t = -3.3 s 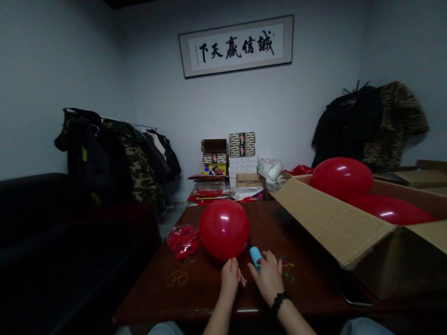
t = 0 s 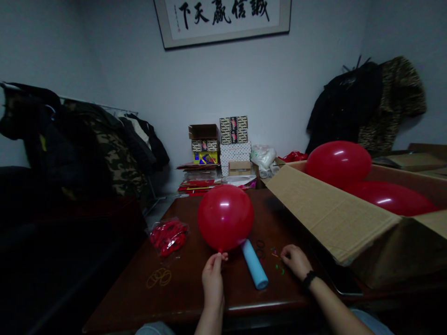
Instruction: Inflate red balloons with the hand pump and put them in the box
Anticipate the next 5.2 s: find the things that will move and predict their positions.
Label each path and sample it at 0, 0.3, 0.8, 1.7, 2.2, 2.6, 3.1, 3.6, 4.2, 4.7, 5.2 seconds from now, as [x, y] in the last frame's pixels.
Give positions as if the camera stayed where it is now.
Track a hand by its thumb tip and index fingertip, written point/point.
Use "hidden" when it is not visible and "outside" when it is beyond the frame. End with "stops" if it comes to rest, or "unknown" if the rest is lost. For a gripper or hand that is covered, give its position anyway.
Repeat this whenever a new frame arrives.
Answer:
inflated red balloon: [226, 218] [238, 205] [226, 205] [192, 199] [230, 193] [245, 218] [233, 214] [243, 205] [234, 215] [231, 230] [211, 238]
small rubber band: hidden hidden [279, 244] [230, 238] [234, 244] [234, 252] [233, 253] [232, 258] hidden hidden hidden
left hand: [220, 253]/[221, 253] [225, 249]/[225, 248] [222, 251]/[223, 249] [228, 237]/[229, 236] [229, 241]/[232, 243] [232, 248]/[231, 251] [229, 250]/[231, 253] [225, 251]/[227, 256] [232, 255]/[233, 260] [222, 261]/[228, 260] [214, 261]/[222, 261]
right hand: [281, 255]/[284, 258] [284, 253]/[283, 257] [281, 245]/[280, 245] [232, 241]/[232, 241] [238, 246]/[235, 247] [238, 246]/[234, 252] [234, 251]/[235, 251] [239, 255]/[236, 261] [233, 248]/[229, 240] [226, 264]/[216, 253] [218, 261]/[212, 253]

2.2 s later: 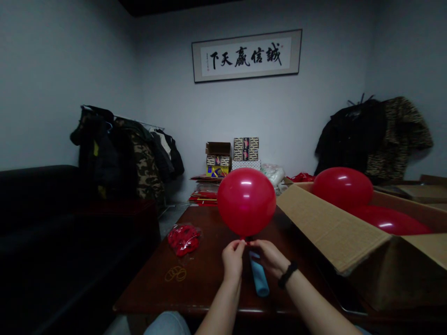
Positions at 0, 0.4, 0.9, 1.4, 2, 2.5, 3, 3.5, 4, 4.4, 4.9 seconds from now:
inflated red balloon: [247, 201] [258, 222] [248, 219] [257, 211] [249, 219] [249, 228] [232, 232] [233, 244] [233, 242] [234, 245] [234, 250]
small rubber band: [248, 243] [248, 249] [247, 251] [247, 253] hidden hidden hidden hidden hidden hidden hidden
left hand: [244, 240]/[246, 243] [246, 246]/[246, 248] [244, 247]/[246, 250] [240, 248]/[242, 252] [247, 250]/[247, 255] [241, 251]/[245, 251] [235, 250]/[241, 251] [231, 247]/[235, 247] [230, 253]/[234, 252] [228, 254]/[230, 255] [217, 253]/[222, 253]
right hand: [252, 245]/[249, 246] [252, 244]/[248, 250] [247, 250]/[248, 251] [253, 251]/[250, 256] [248, 245]/[244, 238] [244, 253]/[237, 243] [238, 251]/[233, 244] [237, 248]/[233, 246] [236, 252]/[231, 251] [233, 255]/[228, 254] [231, 257]/[227, 256]

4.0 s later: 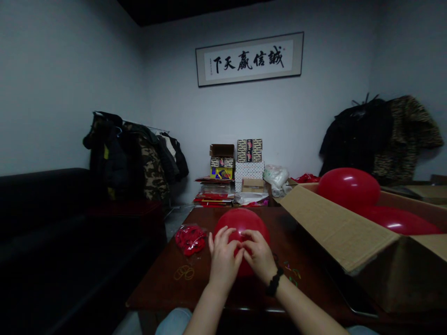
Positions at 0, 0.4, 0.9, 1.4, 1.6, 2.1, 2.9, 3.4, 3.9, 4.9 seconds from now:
inflated red balloon: [242, 239] [242, 242] [242, 246] [236, 250] [235, 249] [248, 258] [242, 254] [231, 259] [235, 260] [256, 269]
left hand: [239, 249]/[242, 249] [237, 250]/[239, 251] [227, 249]/[231, 249] [232, 247]/[234, 252] [234, 251]/[231, 254] [221, 236]/[228, 237] [231, 251]/[236, 249] [230, 248]/[235, 247] [233, 249]/[239, 249] [235, 248]/[239, 250]
right hand: [244, 249]/[240, 248] [242, 252]/[237, 251] [241, 253]/[236, 253] [243, 246]/[240, 246] [242, 248]/[239, 247] [242, 249]/[237, 246] [236, 254]/[232, 253] [233, 249]/[232, 248] [239, 240]/[239, 245] [252, 224]/[253, 232]

